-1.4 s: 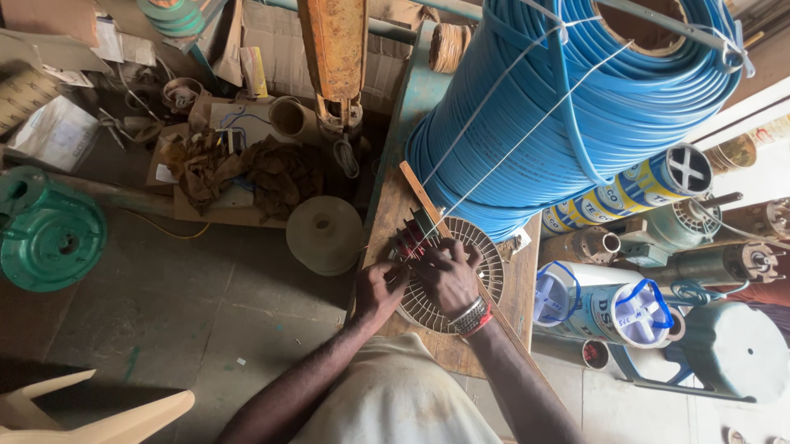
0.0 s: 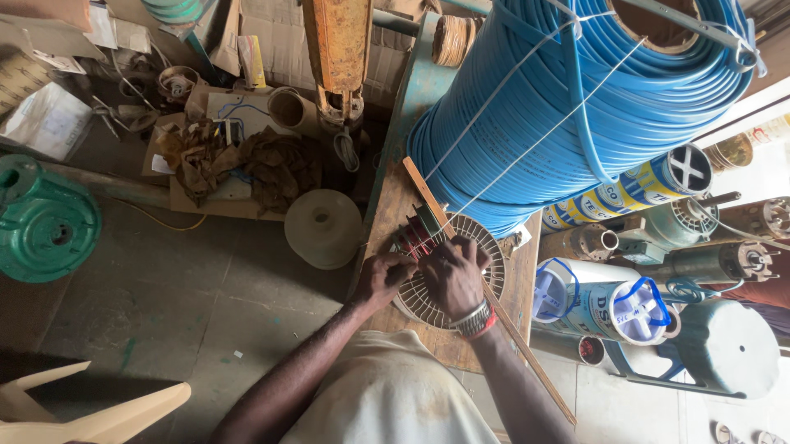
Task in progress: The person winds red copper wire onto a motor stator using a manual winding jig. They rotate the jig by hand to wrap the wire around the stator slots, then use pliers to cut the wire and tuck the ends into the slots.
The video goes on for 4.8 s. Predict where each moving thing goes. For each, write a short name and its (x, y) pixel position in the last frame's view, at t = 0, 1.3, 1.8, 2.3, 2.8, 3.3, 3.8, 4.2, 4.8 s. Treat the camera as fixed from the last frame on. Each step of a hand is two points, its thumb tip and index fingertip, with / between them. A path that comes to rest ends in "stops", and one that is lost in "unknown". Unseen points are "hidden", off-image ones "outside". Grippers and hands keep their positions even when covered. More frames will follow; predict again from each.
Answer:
coil winding jig with red wire and long wooden handle: (427, 238) (426, 238) (434, 257) stops
blue-handled pliers: (480, 345) (480, 345) (480, 345) (480, 345) (467, 373) (436, 327) (419, 305) (422, 304) (447, 353)
left hand: (414, 266)/(416, 264) (408, 270)/(407, 269) (407, 265)/(403, 267) (416, 264)/(406, 267) (421, 267)/(413, 272) (411, 270)/(406, 269) (408, 266)/(402, 262) (409, 263)/(403, 256) (399, 252)/(396, 254)
right hand: (421, 268)/(419, 264) (426, 271)/(422, 267) (442, 300)/(440, 293) (479, 369)/(485, 335) (467, 385)/(467, 380) (436, 359)/(418, 331) (420, 326)/(407, 300) (423, 327)/(411, 311) (457, 365)/(446, 350)

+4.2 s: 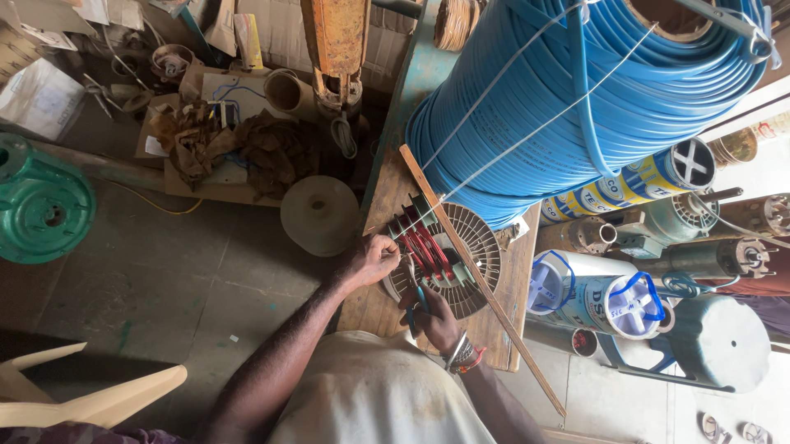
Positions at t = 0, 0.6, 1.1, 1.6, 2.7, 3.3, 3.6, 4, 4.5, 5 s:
coil winding jig with red wire and long wooden handle: (432, 248) (432, 248) (432, 248) (432, 248) (439, 282) (450, 273) (449, 258) (449, 257) (448, 230) (454, 218)
blue-handled pliers: (416, 294) (440, 342) (451, 338) stops
white tying string: (531, 133) (537, 129) (519, 137) (522, 147) (520, 144) (507, 150) (516, 137) (512, 132) (523, 115) (527, 122)
left hand: (405, 253)/(399, 245) (393, 241)/(391, 243) (439, 301)/(430, 299) (422, 311)/(415, 306) (421, 266)/(416, 264) (436, 263)/(432, 261) (445, 253)/(441, 251) (450, 266)/(447, 264) (432, 231)/(429, 230) (445, 240)/(440, 239)
right hand: (416, 316)/(405, 301) (450, 354)/(439, 339) (434, 338)/(450, 308) (429, 325)/(431, 310) (515, 308)/(517, 296) (523, 280)/(524, 274) (524, 263)/(524, 251) (523, 261)/(524, 249) (465, 273)/(489, 232) (461, 250)/(491, 227)

